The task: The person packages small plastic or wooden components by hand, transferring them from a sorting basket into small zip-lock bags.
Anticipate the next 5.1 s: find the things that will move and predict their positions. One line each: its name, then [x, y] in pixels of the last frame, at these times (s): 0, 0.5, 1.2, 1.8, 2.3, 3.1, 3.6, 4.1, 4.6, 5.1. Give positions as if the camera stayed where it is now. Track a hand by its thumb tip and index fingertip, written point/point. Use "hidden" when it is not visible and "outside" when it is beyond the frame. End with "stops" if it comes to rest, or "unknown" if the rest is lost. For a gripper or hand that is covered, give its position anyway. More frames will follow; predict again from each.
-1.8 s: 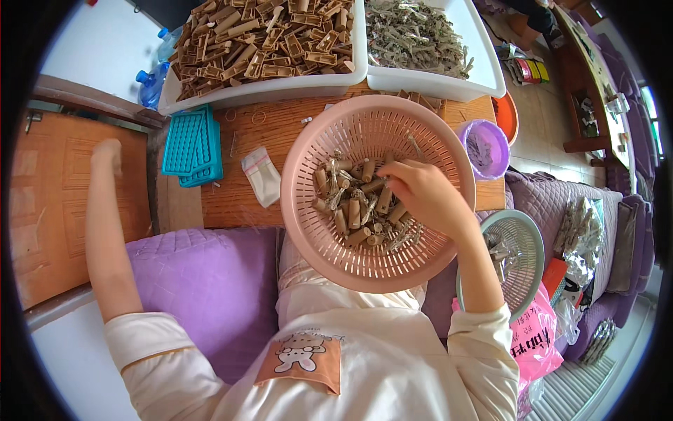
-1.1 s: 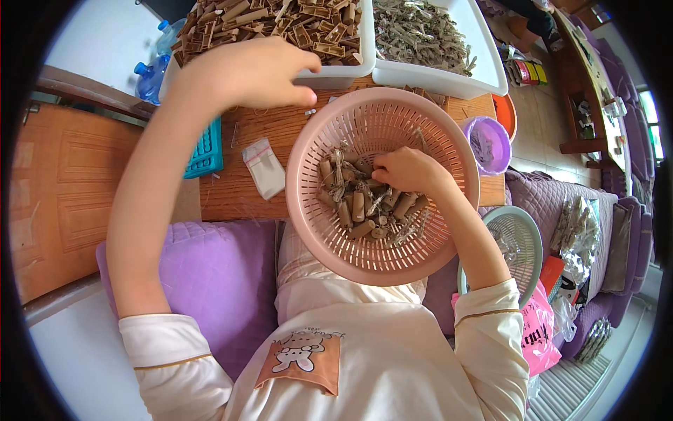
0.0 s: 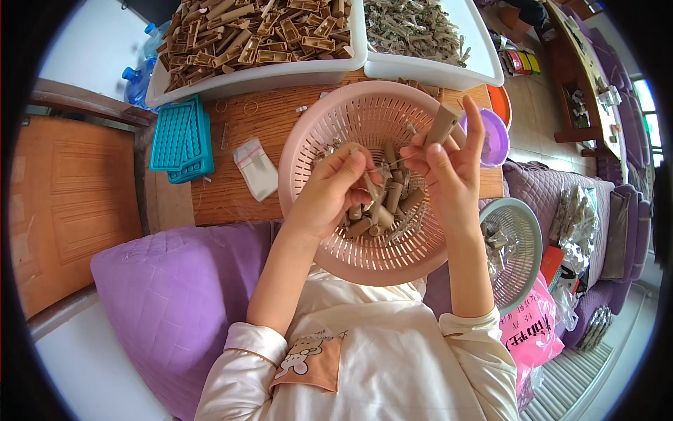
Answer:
brown plastic tube component with tied clip: [442, 126] [406, 158] [430, 157] [402, 200] [365, 198] [391, 190] [394, 186] [370, 179] [352, 202] [352, 216]
small clear zip-lock bag: hidden hidden hidden hidden hidden hidden [242, 188] [303, 191] [321, 219] [340, 226]
left hand: [363, 153]/[373, 168] [317, 160]/[335, 173] [357, 210]/[360, 202] [358, 219]/[354, 210] [369, 226]/[363, 222] [259, 177]/[244, 189] [248, 195]/[243, 190] [290, 209]/[276, 184] [333, 234]/[321, 200] [367, 233]/[349, 189]
right hand: [436, 142]/[449, 104] [391, 173]/[391, 150] [407, 169]/[416, 148] [385, 221]/[389, 194] [383, 216]/[368, 176] [394, 208]/[387, 175] [394, 201]/[388, 173] [379, 195]/[371, 162] [374, 214]/[368, 190] [366, 226]/[368, 209]

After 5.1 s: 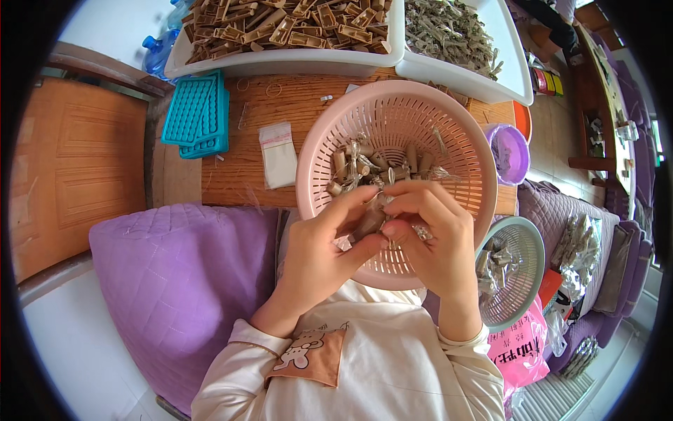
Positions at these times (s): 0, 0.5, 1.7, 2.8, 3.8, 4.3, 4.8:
brown plastic tube component with tied clip: [371, 218] [392, 243] hidden [433, 274] hidden hidden hidden
small clear zip-lock bag: [357, 226] [393, 237] [384, 257] [437, 273] hidden hidden hidden
left hand: [383, 237]/[371, 189] [398, 238]/[394, 199] [387, 226]/[388, 219] [387, 256]/[398, 247] [275, 173]/[257, 176] [266, 166]/[261, 155] [248, 163]/[255, 149]
right hand: [385, 230]/[388, 213] [395, 250]/[401, 216] [394, 243]/[392, 226] [484, 244]/[462, 259] [409, 216]/[409, 207] [499, 184]/[486, 161] [486, 177]/[479, 149]

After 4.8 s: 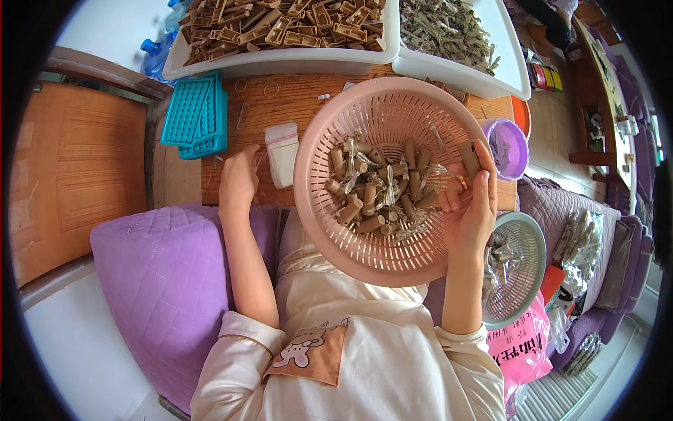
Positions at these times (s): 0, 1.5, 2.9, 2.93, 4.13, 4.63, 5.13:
brown plastic tube component with tied clip: [470, 160] [385, 202] [455, 202] [455, 203] [426, 213] [417, 227] [420, 228]
small clear zip-lock bag: [258, 161] [389, 229] [380, 207] [381, 207] [375, 222] [373, 231] [379, 229]
left hand: [246, 163]/[253, 149] [376, 232]/[378, 228] [378, 224]/[369, 182] [379, 225]/[369, 183] [379, 243]/[375, 202] [385, 247]/[385, 204] [393, 252]/[389, 203]
right hand: [484, 172]/[476, 144] [393, 222]/[385, 195] [446, 216]/[446, 176] [444, 219]/[444, 179] [435, 221]/[445, 197] [425, 230]/[433, 212] [423, 231]/[433, 215]

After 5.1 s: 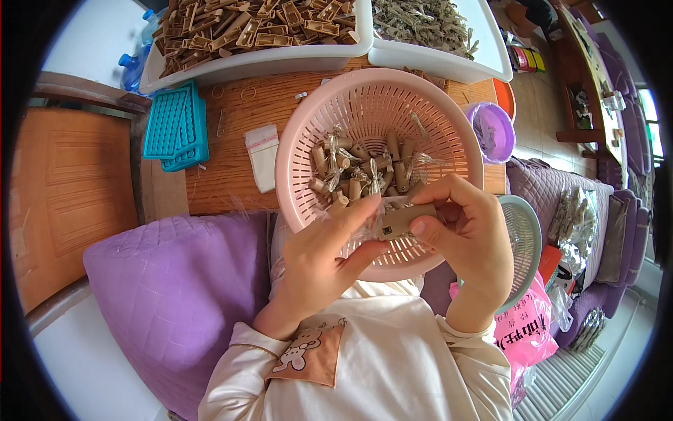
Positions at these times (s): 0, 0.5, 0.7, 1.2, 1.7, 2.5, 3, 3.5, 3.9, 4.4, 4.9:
brown plastic tube component with tied clip: [407, 220] [396, 220] [398, 211] [400, 212] [385, 211] [370, 207] [387, 197] [383, 219] [364, 248] [371, 236] [382, 246]
small clear zip-lock bag: [365, 225] [356, 229] [357, 225] [383, 214] [378, 231] [368, 229] [378, 218] [393, 238] [371, 236] [370, 221] [381, 230]
left hand: [382, 247]/[372, 197] [384, 255]/[375, 189] [378, 250]/[364, 175] [375, 236]/[378, 184] [377, 226]/[374, 161] [385, 253]/[376, 168] [381, 230]/[351, 155] [390, 241]/[377, 167] [365, 224]/[351, 154] [360, 220]/[341, 155] [375, 231]/[363, 172]
right hand: [410, 224]/[419, 206] [407, 230]/[413, 200] [407, 219]/[414, 192] [401, 220]/[408, 200] [393, 215]/[387, 202] [391, 211]/[381, 192] [406, 196]/[396, 176] [391, 214]/[380, 202] [392, 256]/[373, 217] [389, 241]/[398, 208] [393, 222]/[397, 201]

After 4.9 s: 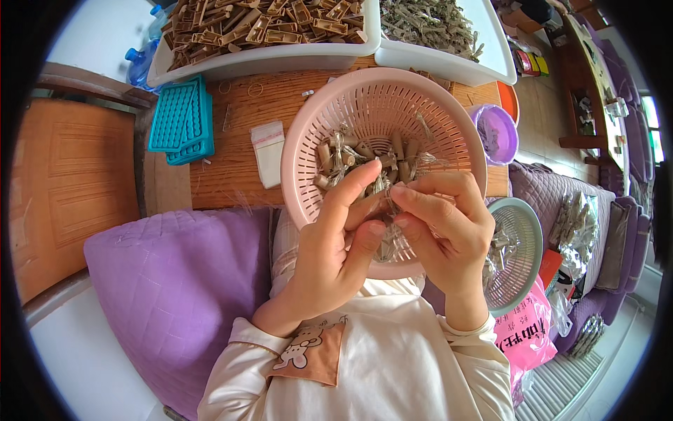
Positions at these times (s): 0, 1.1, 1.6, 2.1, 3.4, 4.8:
brown plastic tube component with tied clip: [387, 240] [379, 226] [378, 211] [379, 217] [469, 235] hidden
small clear zip-lock bag: [386, 224] [383, 215] [383, 201] [379, 203] [467, 236] hidden
left hand: [380, 225]/[370, 166] [375, 200]/[377, 152] [371, 185]/[371, 141] [366, 183]/[364, 144] [389, 221]/[402, 212] [257, 144]/[246, 146]
right hand: [398, 217]/[402, 195] [413, 209]/[404, 190] [400, 227]/[401, 172] [387, 195]/[379, 181] [490, 206]/[483, 225] [424, 161]/[428, 148]

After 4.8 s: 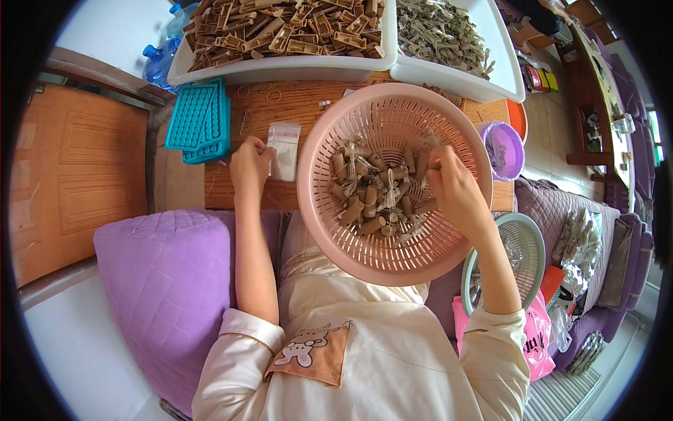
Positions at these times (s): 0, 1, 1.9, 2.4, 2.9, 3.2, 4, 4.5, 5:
brown plastic tube component with tied clip: hidden [462, 140] [443, 200] [413, 195] [391, 203] [460, 206] [407, 222] [390, 231] [373, 248]
small clear zip-lock bag: hidden [263, 189] [364, 209] [391, 259] [375, 227] [359, 212] [366, 228] [380, 241] [382, 233]
left hand: [272, 148]/[261, 150] [258, 174]/[253, 168] [363, 234]/[375, 222] [386, 269]/[396, 256] [366, 226]/[358, 204] [367, 229]/[352, 197] [378, 245]/[371, 206] [395, 257]/[392, 212] [379, 230]/[382, 186]
right hand: [433, 174]/[438, 162] [474, 169]/[464, 150] [429, 217]/[427, 185] [403, 216]/[396, 180] [403, 226]/[393, 190] [451, 225]/[466, 195] [426, 229]/[425, 203] [401, 236]/[403, 214] [394, 264]/[394, 218]

